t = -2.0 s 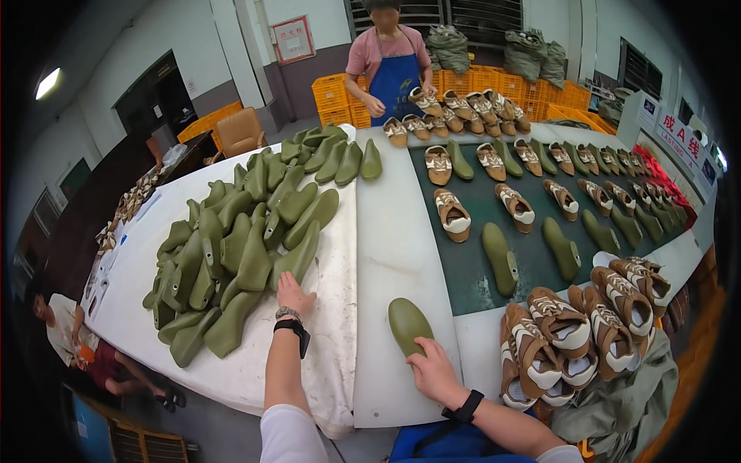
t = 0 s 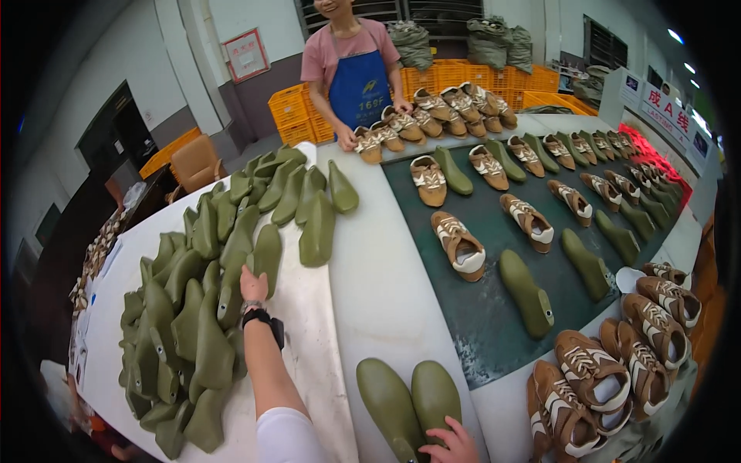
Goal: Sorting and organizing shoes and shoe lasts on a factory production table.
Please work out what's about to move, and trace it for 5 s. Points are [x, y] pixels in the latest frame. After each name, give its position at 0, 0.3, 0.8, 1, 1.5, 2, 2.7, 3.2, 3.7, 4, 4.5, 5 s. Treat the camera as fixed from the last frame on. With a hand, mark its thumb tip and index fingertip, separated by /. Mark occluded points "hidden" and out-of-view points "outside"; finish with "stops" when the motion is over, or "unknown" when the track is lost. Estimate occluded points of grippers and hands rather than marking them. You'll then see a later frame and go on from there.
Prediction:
green shoe last: [266, 257] [281, 283] [362, 425] stops
green shoe last: hidden hidden [206, 318] [221, 323] [311, 366] [317, 376] [324, 434] stops
green shoe last: hidden hidden hidden hidden [216, 374] [216, 374] [223, 364] [227, 368] [267, 335] [372, 308] [406, 304] [406, 304]
green shoe last: hidden hidden [246, 283] [246, 283] [246, 283] [246, 283] [246, 283] [246, 283] [246, 283] [246, 283] [252, 275] [270, 289]
left hand: [262, 274]/[245, 263] [277, 306]/[266, 309] [240, 364]/[211, 334] [252, 361]/[214, 336] [343, 382]/[309, 357] [363, 384]/[347, 385] [253, 369]/[236, 345] [270, 372]/[262, 332] [239, 304]/[213, 282] [335, 316]/[315, 309] [272, 304]/[257, 290] [279, 305]/[265, 306]
right hand: [437, 455]/[427, 449] [437, 450]/[428, 445] [438, 443]/[427, 443] [438, 440]/[428, 440] [441, 430]/[433, 430] [445, 426]/[438, 426] [439, 434]/[432, 433] [428, 434]/[423, 434] [423, 432]/[420, 430] [421, 434]/[417, 434] [436, 435]/[430, 434] [435, 439]/[427, 440]

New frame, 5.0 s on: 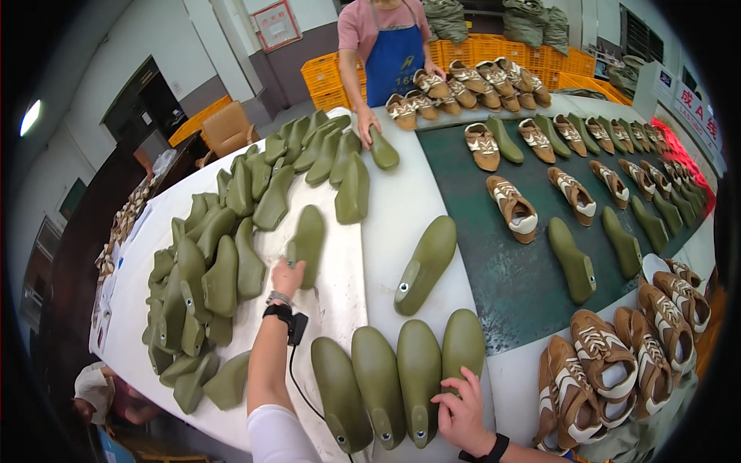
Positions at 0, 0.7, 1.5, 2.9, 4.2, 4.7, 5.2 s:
green shoe last: [306, 244] [389, 274] stops
green shoe last: [248, 258] [259, 239] [287, 257] [356, 279] stops
green shoe last: hidden hidden [253, 277] [315, 273] stops
green shoe last: hidden hidden [240, 308] [240, 308] [518, 269] [535, 279] [541, 283]
left hand: [312, 261]/[298, 263] [269, 271]/[248, 250] [306, 293]/[269, 263] [318, 293]/[294, 271] [480, 281]/[485, 243] [529, 291]/[515, 265] [432, 248]/[417, 218]
right hand: [448, 402]/[441, 401] [454, 407]/[446, 402] [445, 400]/[439, 399] [448, 393]/[442, 392] [433, 401]/[429, 395] [428, 397]/[429, 375] [445, 387]/[440, 385]

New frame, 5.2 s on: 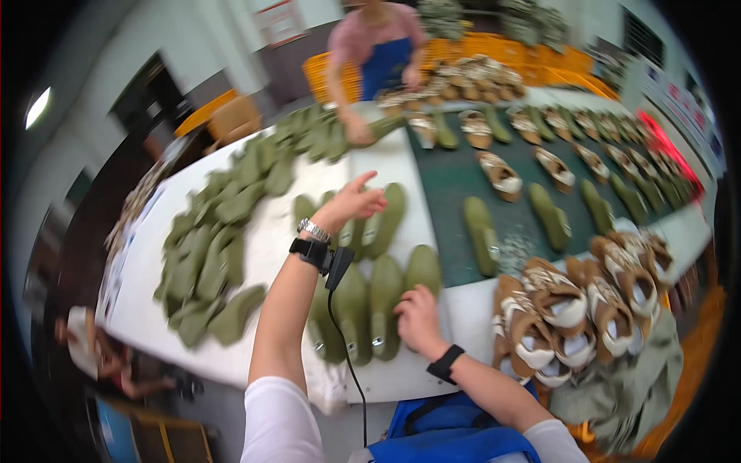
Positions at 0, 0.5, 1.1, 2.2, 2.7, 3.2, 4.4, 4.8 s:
green shoe last: [235, 315] [243, 307] [265, 312] [292, 325] stops
green shoe last: [198, 324] [198, 324] [198, 324] [248, 339] [268, 338] stops
green shoe last: [233, 259] [233, 259] [233, 259] [233, 259] [236, 264] [275, 216] [343, 159] [343, 159]
green shoe last: hidden [217, 269] [217, 269] [217, 269] [217, 269] hidden [245, 257] [282, 245]
left hand: [381, 191]/[374, 176] [251, 343]/[225, 313] [273, 311]/[272, 317] [261, 334]/[239, 333] [237, 270]/[226, 269] [256, 223]/[262, 222] [247, 256]/[250, 262] [280, 235]/[273, 229]

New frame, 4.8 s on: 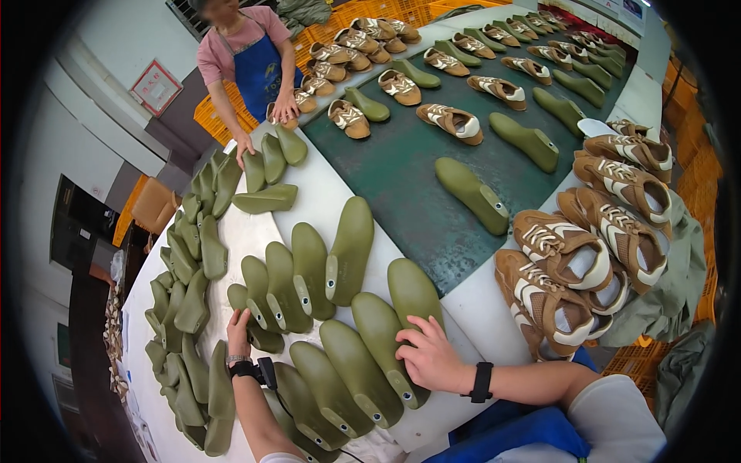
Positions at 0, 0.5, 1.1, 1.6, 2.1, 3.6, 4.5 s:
green shoe last: [255, 319] [276, 307] stops
brown and white sneaker upper: [562, 249] [562, 249] [562, 249] [568, 245] [551, 311] [388, 449] [407, 429]
left hand: [247, 312]/[239, 307] [268, 304]/[257, 297] [455, 432]/[451, 405] [536, 358]/[538, 326] [500, 352]/[474, 315] [444, 410]/[418, 396] [439, 400]/[421, 385]
right hand: [409, 360]/[405, 358] [409, 354]/[403, 353] [574, 370]/[569, 357] [596, 284]/[580, 261] [617, 357]/[617, 346] outside [497, 459]/[491, 455]

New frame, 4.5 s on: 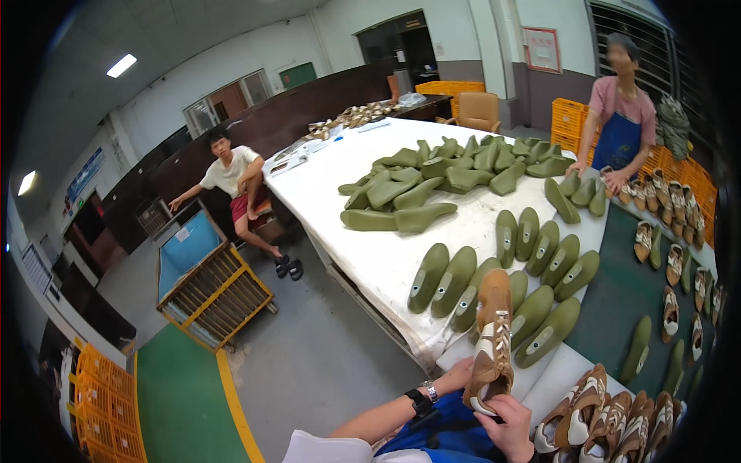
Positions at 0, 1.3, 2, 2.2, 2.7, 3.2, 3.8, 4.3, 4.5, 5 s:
brown and white sneaker upper: [492, 341] [444, 355] [444, 356] [482, 346] [576, 380] [665, 374] [654, 307] stops
left hand: [485, 376]/[489, 361] [499, 388]/[503, 367] [492, 392]/[500, 367] [486, 375]/[494, 358] [581, 317]/[582, 323] [535, 369]/[538, 363] [486, 393]/[495, 383] [492, 384]/[500, 375] [492, 380]/[500, 373] [521, 367]/[534, 347]
right hand: [476, 416]/[487, 407] [453, 406]/[456, 396] [451, 415]/[457, 402] [481, 425]/[490, 414] [546, 450]/[558, 448] [638, 442]/[659, 420] [652, 323]/[656, 314] [668, 322]/[666, 313] [690, 313]/[691, 301] unknown

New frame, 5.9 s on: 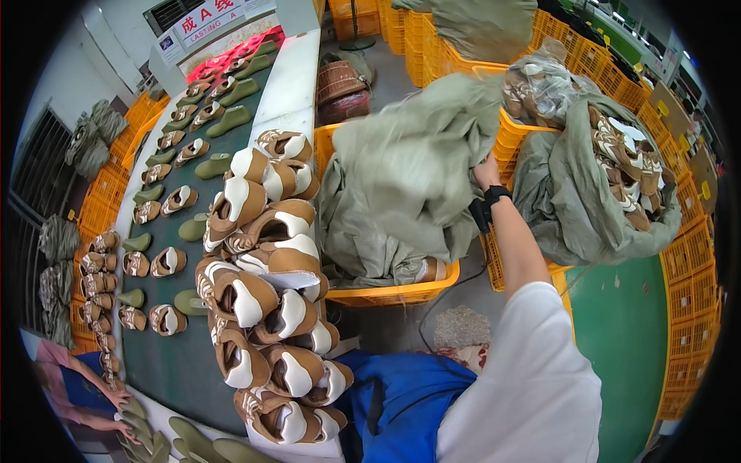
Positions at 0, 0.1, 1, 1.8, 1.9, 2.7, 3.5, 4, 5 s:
green shoe last: [241, 451] [241, 451] [241, 451] [241, 451] [241, 451] [257, 462] [200, 345] [143, 378] [143, 378]
brown and white sneaker upper: [237, 352] [237, 352] [237, 352] [237, 352] [237, 352] [237, 352] [237, 352] [237, 352] [198, 367]
gray-green cloth sack: [423, 156] [506, 139] [403, 93] [450, 164] [459, 149] [418, 165] stops
left hand: outside [287, 461]/[259, 458] outside [288, 448]/[260, 442] [289, 440]/[262, 433] [308, 461]/[287, 458] [219, 342]/[209, 340] outside [175, 404]/[187, 396]
right hand: [471, 166]/[478, 154] [481, 176]/[492, 170] [419, 127]/[423, 122] [428, 213]/[426, 204] [436, 217]/[436, 210] [391, 278]/[388, 257] [388, 290]/[382, 271] stops

